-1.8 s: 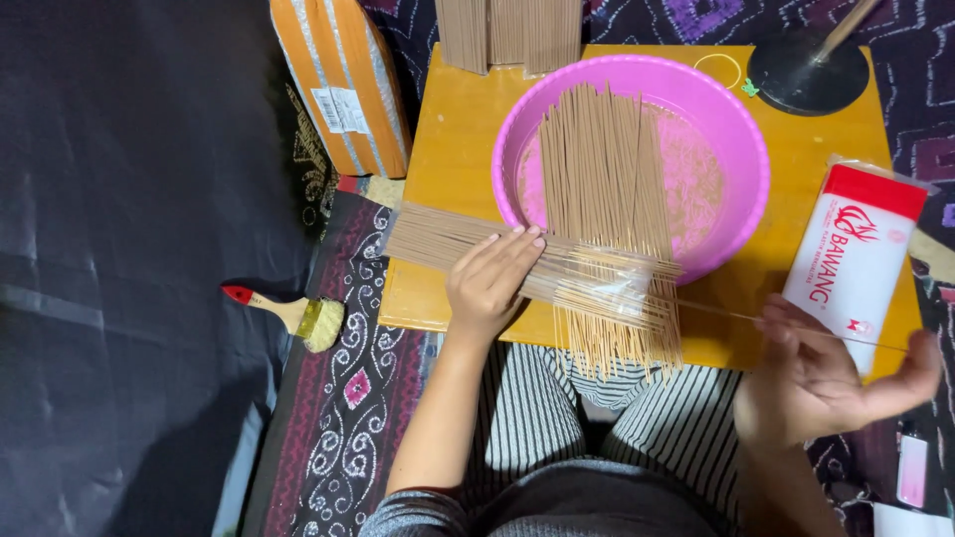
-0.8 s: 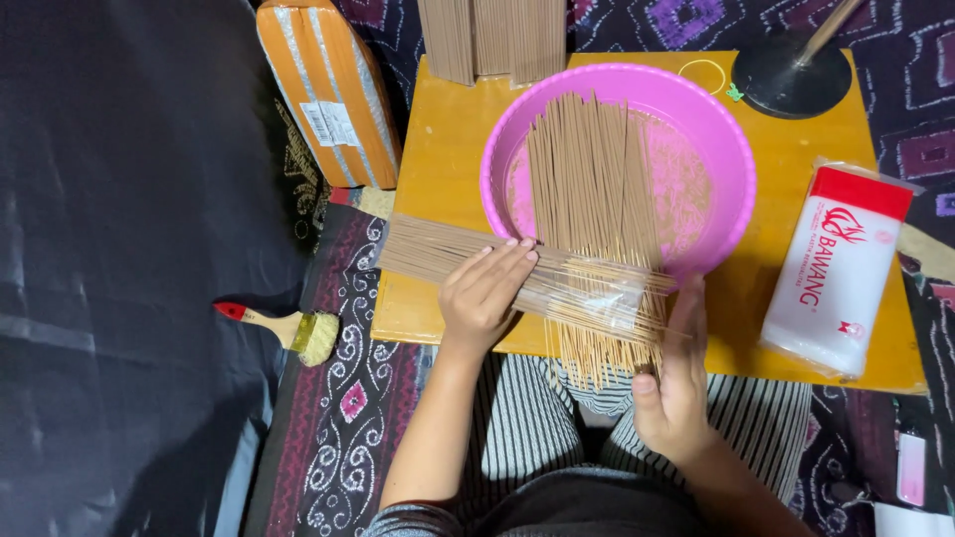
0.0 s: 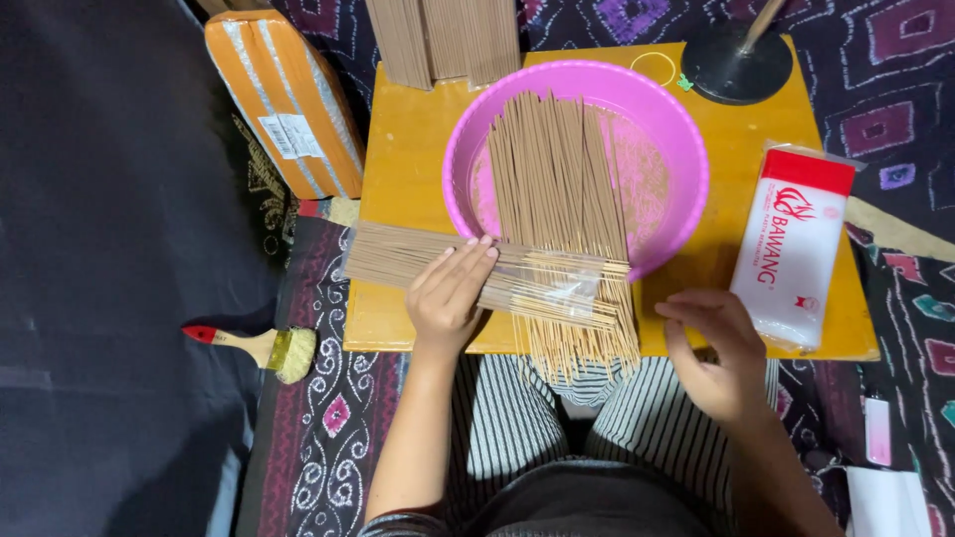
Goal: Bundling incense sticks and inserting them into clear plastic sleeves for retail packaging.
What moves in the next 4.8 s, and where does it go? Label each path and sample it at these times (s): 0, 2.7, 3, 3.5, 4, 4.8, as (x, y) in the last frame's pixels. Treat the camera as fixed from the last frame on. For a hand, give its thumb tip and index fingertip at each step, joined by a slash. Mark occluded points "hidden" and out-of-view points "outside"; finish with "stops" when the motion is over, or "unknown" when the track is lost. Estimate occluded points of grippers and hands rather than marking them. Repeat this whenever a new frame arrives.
single incense stick: hidden (780, 303) (752, 309) (524, 282) hidden hidden
right hand: (668, 320)/(661, 302) (938, 344)/(921, 325) (856, 324)/(916, 354) (656, 314)/(656, 299) (673, 306)/(663, 290) (855, 292)/(852, 288)

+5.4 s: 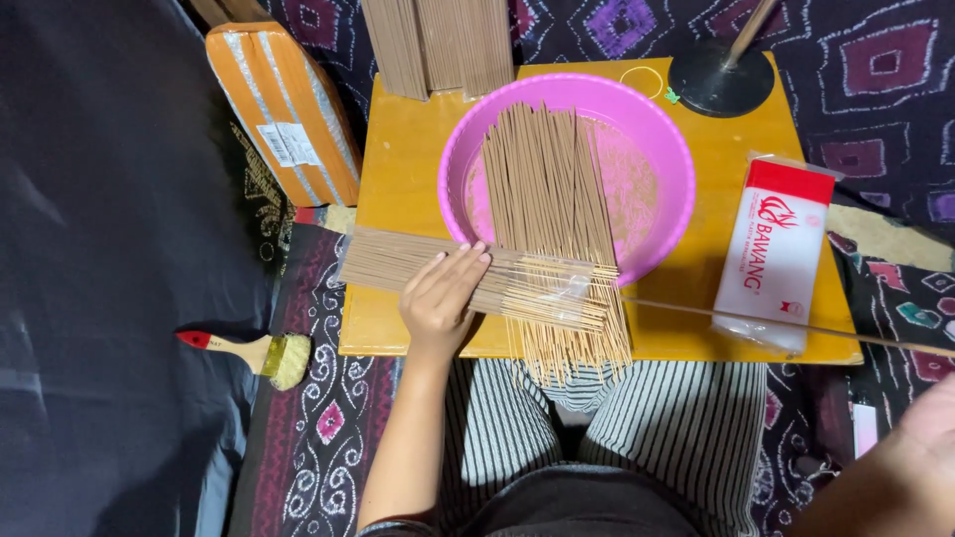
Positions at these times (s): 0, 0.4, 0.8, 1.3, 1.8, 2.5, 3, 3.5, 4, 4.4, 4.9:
single incense stick: (752, 289) (780, 321) (731, 320) (613, 294) hidden hidden hidden hidden hidden hidden hidden
single incense stick: hidden hidden hidden hidden hidden hidden (632, 214) (712, 271) (770, 312) (727, 303) (715, 301)
left hand: (452, 279)/(486, 258) (454, 276)/(489, 259) (460, 282)/(487, 259) (461, 280)/(489, 261) (461, 280)/(488, 261) (474, 271)/(492, 263) (474, 270)/(492, 261) (453, 272)/(487, 257) (454, 274)/(487, 259) (457, 275)/(487, 258) (463, 277)/(489, 259)

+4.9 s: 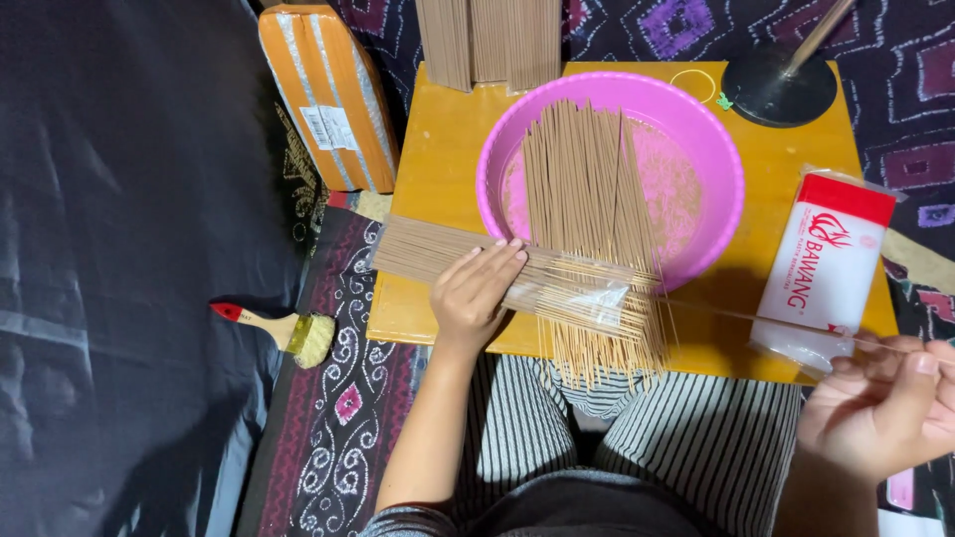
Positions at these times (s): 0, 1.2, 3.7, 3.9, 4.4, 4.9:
single incense stick: (754, 318) (632, 301) hidden hidden hidden hidden
single incense stick: hidden hidden (832, 354) (824, 346) (753, 330) hidden
left hand: (497, 272)/(524, 255) (500, 275)/(526, 258) (497, 263)/(530, 253) (497, 264)/(529, 255) (503, 273)/(528, 255) (518, 272)/(537, 259)
right hand: (925, 359)/(924, 352) (717, 360)/(820, 330) outside outside (933, 376)/(890, 339) (672, 319)/(668, 276)

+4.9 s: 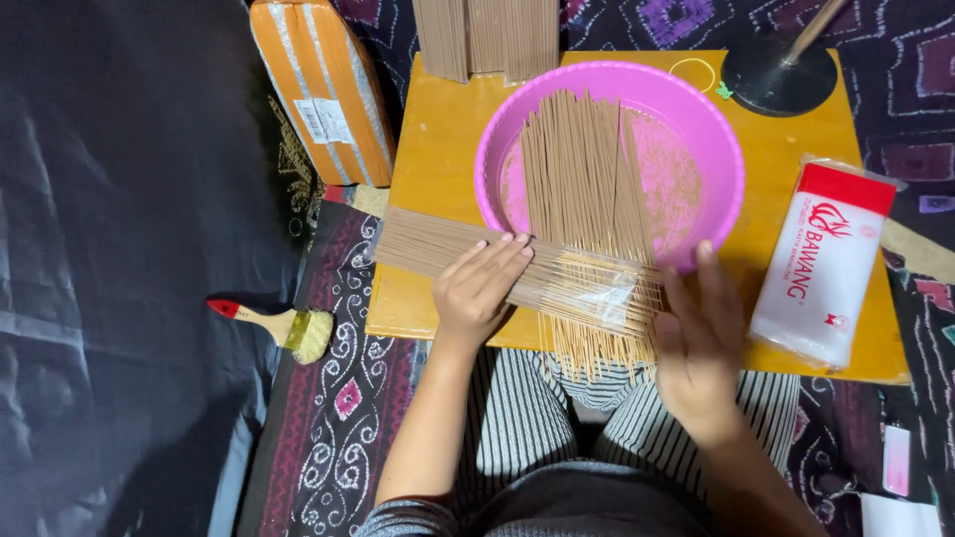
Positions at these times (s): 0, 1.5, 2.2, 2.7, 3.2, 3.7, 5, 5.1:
single incense stick: hidden (658, 215) hidden hidden (821, 327) (779, 316) hidden hidden
left hand: (517, 265)/(536, 253) (514, 258)/(532, 253) (487, 270)/(528, 249) (517, 258)/(536, 251) (497, 262)/(531, 249) (500, 265)/(530, 250) (493, 266)/(531, 250) (507, 261)/(534, 251)
right hand: (674, 312)/(670, 268) (673, 321)/(670, 306) unknown

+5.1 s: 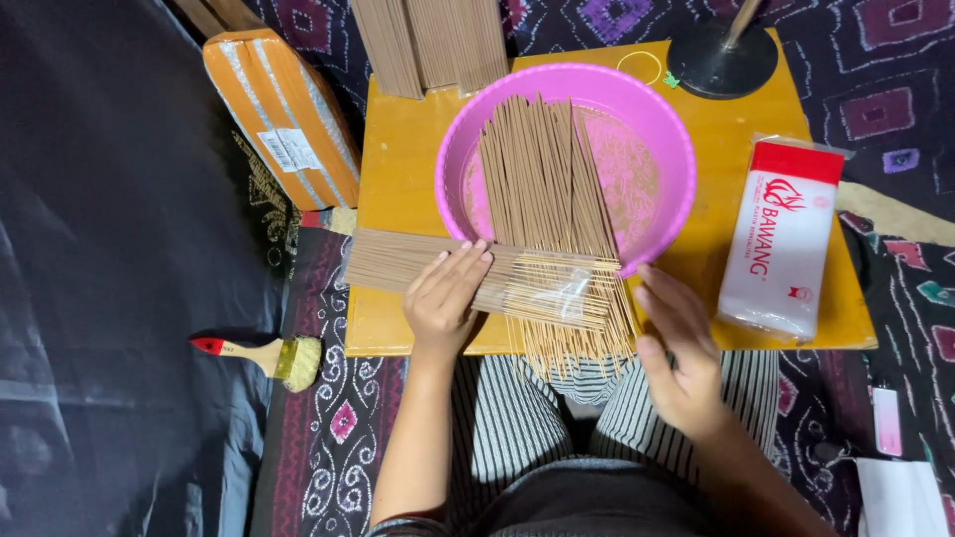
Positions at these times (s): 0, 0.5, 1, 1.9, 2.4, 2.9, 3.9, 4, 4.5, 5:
clear plastic sleeve of incense sticks: (479, 276) (481, 274) (479, 272) (478, 273) (480, 272) (480, 274) (478, 278) (479, 277) (475, 279) (475, 317)
single incense stick: hidden hidden (622, 213) (754, 220) (775, 264) (791, 300) (524, 280) (523, 280) hidden hidden
left hand: (467, 271)/(491, 258) (473, 265)/(493, 254) (472, 265)/(492, 253) (453, 273)/(485, 252) (457, 275)/(487, 253) (456, 278)/(487, 255) (466, 275)/(488, 259) (465, 275)/(487, 260) (468, 278)/(487, 261) (477, 311)/(481, 275)
right hand: (644, 331)/(639, 289) (633, 319)/(627, 316) (652, 307)/(647, 303) (946, 331)/(928, 308) unknown

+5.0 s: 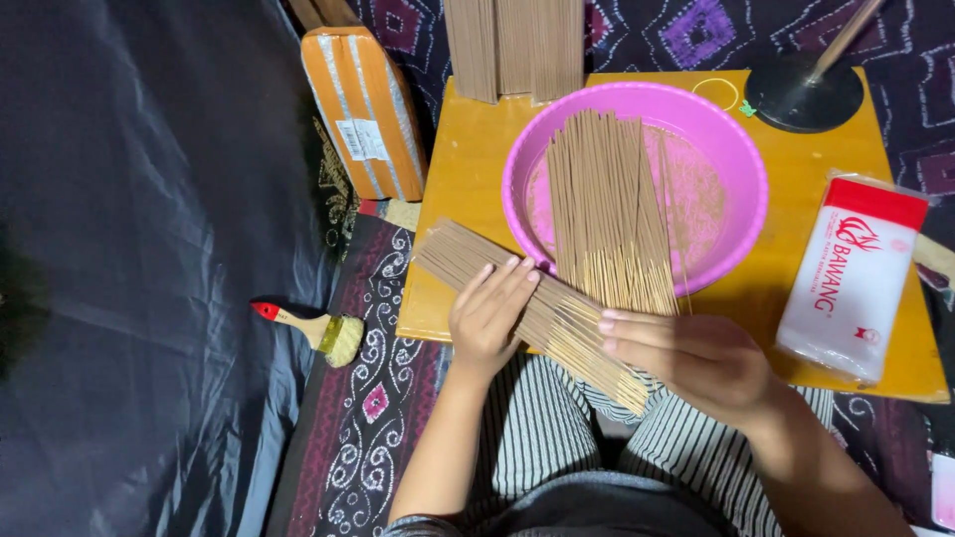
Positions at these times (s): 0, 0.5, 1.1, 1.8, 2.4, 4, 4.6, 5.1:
clear plastic sleeve of incense sticks: (534, 313) (536, 347) (541, 345) (539, 293) (539, 266) stops
left hand: (533, 309)/(540, 276) (537, 331)/(547, 306) (543, 330)/(548, 299) (525, 266)/(530, 241) (509, 249)/(533, 230) (524, 247)/(541, 233) (519, 249)/(539, 234) (507, 254)/(534, 234)
right hand: (625, 352)/(597, 351) (594, 364)/(569, 375) (593, 357)/(572, 360) (612, 281)/(586, 280) (685, 347)/(686, 331) unknown

